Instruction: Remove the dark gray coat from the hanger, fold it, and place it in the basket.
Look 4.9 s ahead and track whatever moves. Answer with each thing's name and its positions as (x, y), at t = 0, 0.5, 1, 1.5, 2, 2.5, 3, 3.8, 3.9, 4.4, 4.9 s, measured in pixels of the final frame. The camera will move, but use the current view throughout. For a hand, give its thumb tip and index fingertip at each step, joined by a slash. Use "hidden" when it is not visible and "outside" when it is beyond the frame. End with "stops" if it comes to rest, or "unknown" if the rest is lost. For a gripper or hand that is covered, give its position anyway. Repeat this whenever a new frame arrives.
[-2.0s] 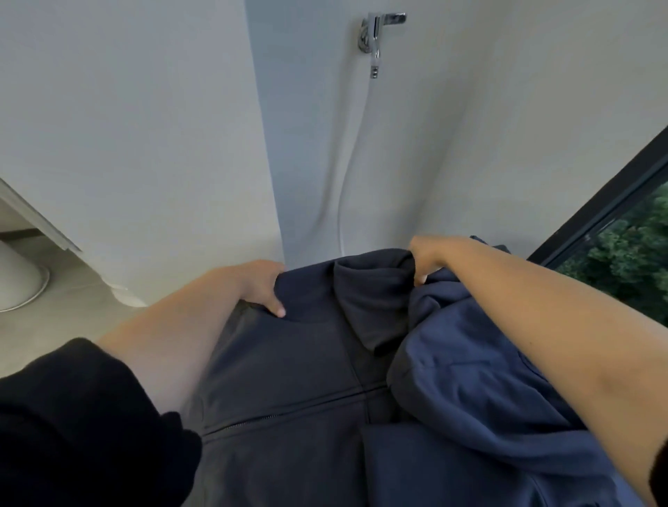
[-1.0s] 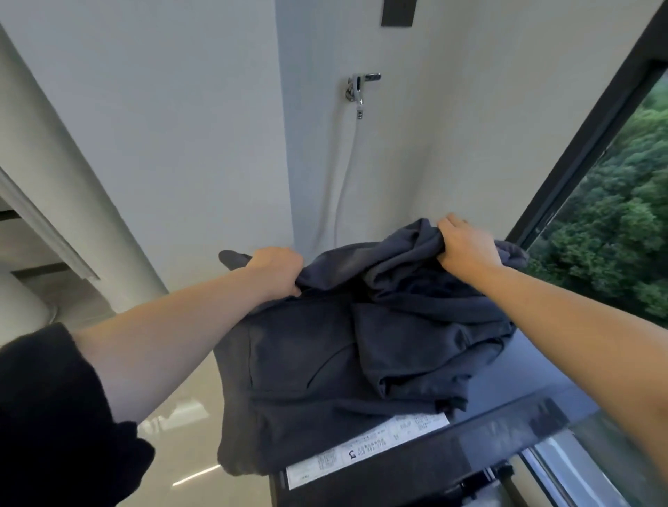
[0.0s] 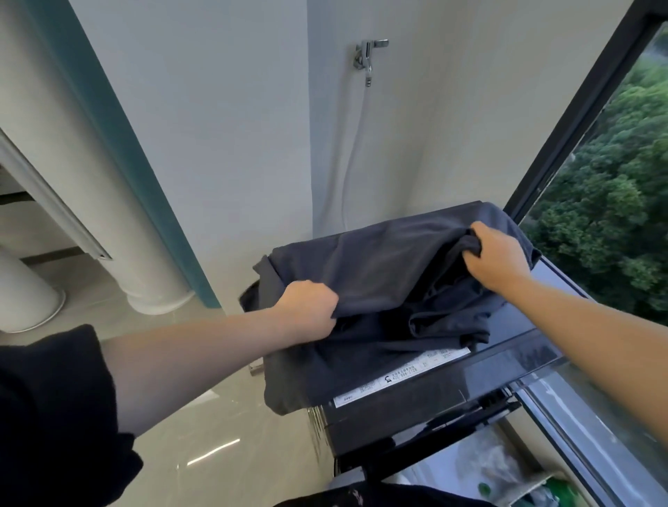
dark gray hooded coat: (384, 293) (381, 299) (381, 298) (408, 293) (405, 283) (459, 266) (484, 260) (440, 277) (433, 280) stops
left hand: (330, 311)/(324, 313) (310, 312)/(294, 327) (268, 288)/(269, 285) (394, 271)/(395, 245) (449, 310)/(450, 255) (505, 284)/(503, 247) (421, 262)/(426, 245) (350, 258)/(358, 259) (342, 236)/(352, 250) (417, 258)/(405, 226) (418, 263)/(378, 236)
right hand: (466, 244)/(477, 246) (425, 291)/(420, 283) (390, 285)/(387, 275) (458, 266)/(456, 257) (496, 231)/(521, 241) (550, 214)/(565, 214) (548, 172)/(562, 161) (412, 267)/(425, 265) (423, 255)/(438, 266) (457, 262)/(456, 253) (469, 299)/(449, 264)

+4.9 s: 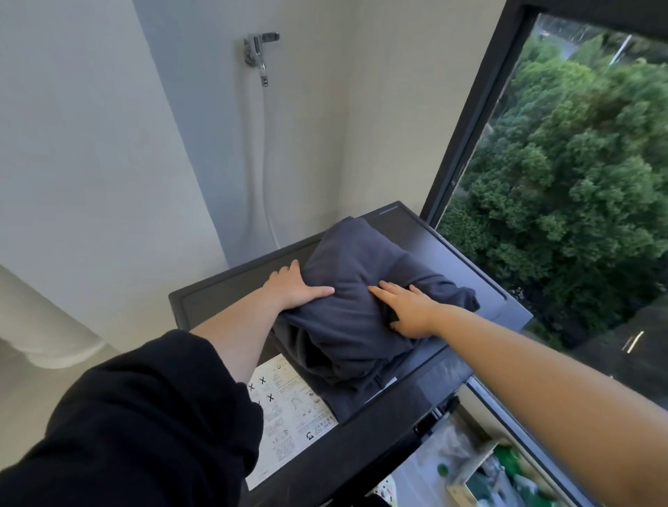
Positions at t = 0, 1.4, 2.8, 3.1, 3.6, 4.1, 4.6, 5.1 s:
dark gray hooded coat: (355, 308) (390, 363) outside outside outside outside outside outside
left hand: (335, 289)/(292, 260) (355, 334)/(353, 339) outside outside outside outside outside outside
right hand: (392, 321)/(369, 283) (426, 341)/(429, 354) outside outside outside outside outside outside

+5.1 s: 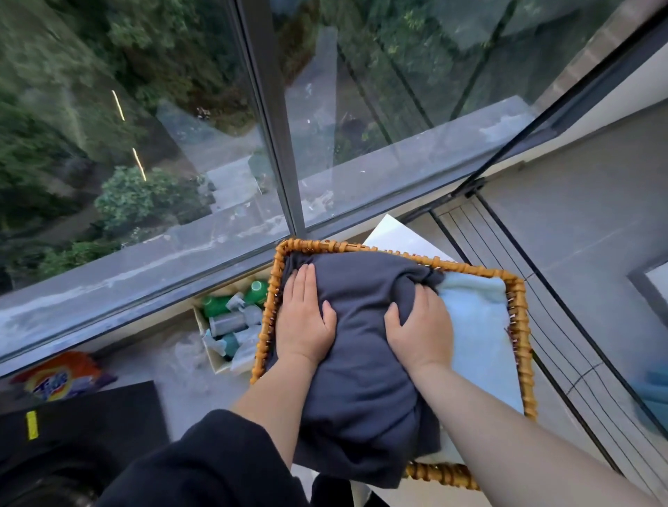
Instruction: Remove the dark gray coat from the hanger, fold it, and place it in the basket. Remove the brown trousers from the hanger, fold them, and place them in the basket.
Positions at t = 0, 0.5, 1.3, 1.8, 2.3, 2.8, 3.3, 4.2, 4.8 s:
dark gray hooded coat: (363, 361) (360, 363) (362, 370) (363, 442) (353, 427) (351, 400) (356, 372) (403, 484) (403, 484)
left hand: (325, 298)/(309, 268) (324, 299)/(310, 269) (325, 300)/(312, 263) (333, 487)/(326, 383) (283, 444)/(299, 432) (292, 426)/(298, 413) (334, 365)/(335, 313) (366, 422)/(384, 363) outside
right hand: (393, 301)/(407, 297) (389, 300)/(391, 259) (398, 299)/(401, 277) outside/(347, 398) (375, 430)/(352, 419) (380, 461)/(356, 422) (367, 382)/(388, 328) (464, 470)/(497, 406) unknown

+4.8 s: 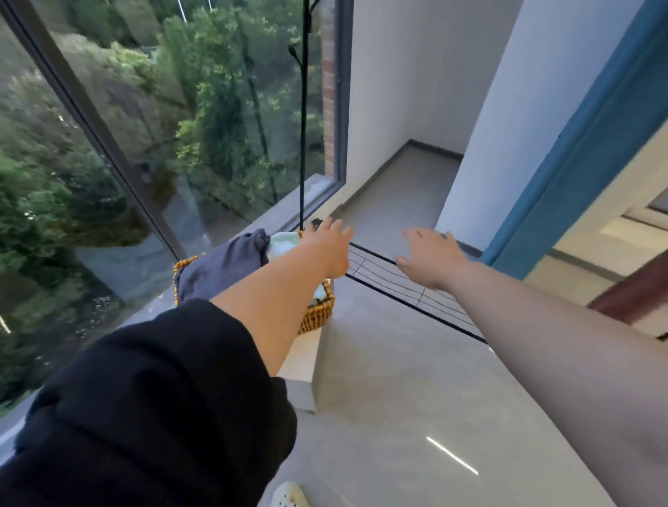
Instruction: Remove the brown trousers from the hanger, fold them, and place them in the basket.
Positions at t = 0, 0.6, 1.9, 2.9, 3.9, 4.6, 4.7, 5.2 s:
brown fleece trousers: (637, 293) (637, 293) (637, 293) outside outside outside outside outside
left hand: (340, 255)/(349, 222) (568, 155)/(562, 107) outside outside outside outside outside outside
right hand: (398, 254)/(405, 233) (660, 141)/(652, 120) outside outside outside outside outside outside

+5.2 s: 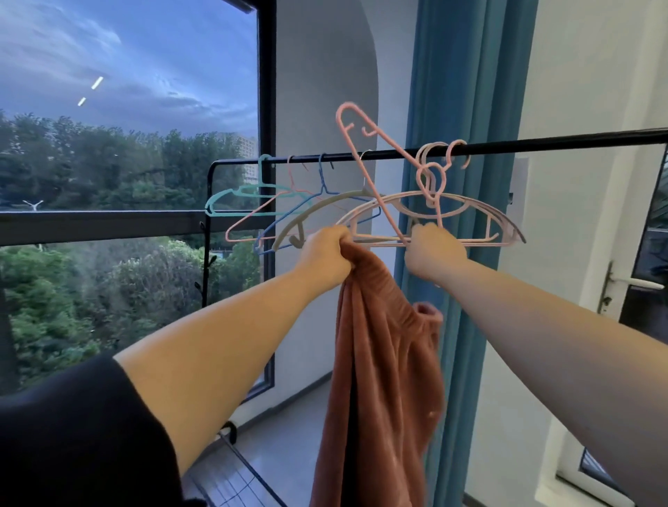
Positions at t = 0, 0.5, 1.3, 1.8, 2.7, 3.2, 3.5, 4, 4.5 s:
brown fleece trousers: (381, 392) (297, 481) outside hidden hidden hidden hidden outside outside
pink hanger with heart-shaped neck: (417, 188) (486, 216) hidden hidden hidden hidden hidden hidden hidden
left hand: (341, 262)/(344, 255) (276, 312)/(290, 316) outside unknown
right hand: (414, 247)/(417, 237) (347, 357)/(329, 352) outside outside unknown

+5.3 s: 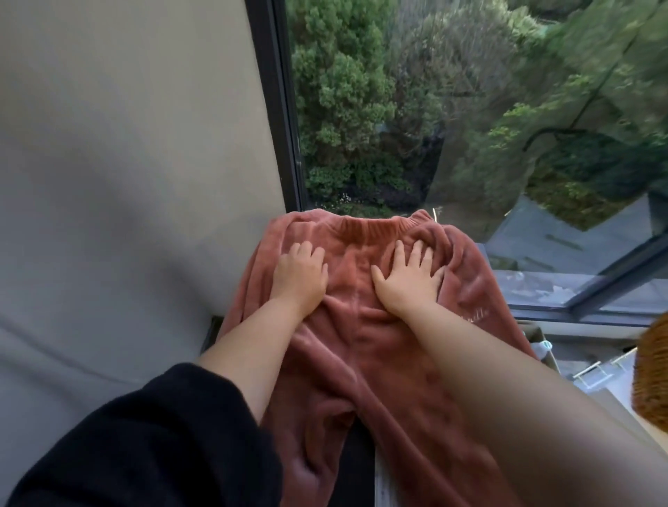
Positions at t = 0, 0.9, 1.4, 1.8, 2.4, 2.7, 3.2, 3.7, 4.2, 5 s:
brown fleece trousers: (365, 350) (367, 405) (369, 395) (361, 417) (362, 483) outside outside (369, 479) (402, 478) (455, 467)
left hand: (326, 265)/(316, 266) (185, 472)/(166, 461) outside/(173, 497) outside outside outside outside outside outside (576, 479)/(530, 436)
right hand: (377, 264)/(404, 239) (356, 449)/(365, 386) (377, 457)/(373, 393) (362, 475)/(350, 396) outside outside outside outside (549, 491)/(523, 436) outside/(624, 404)

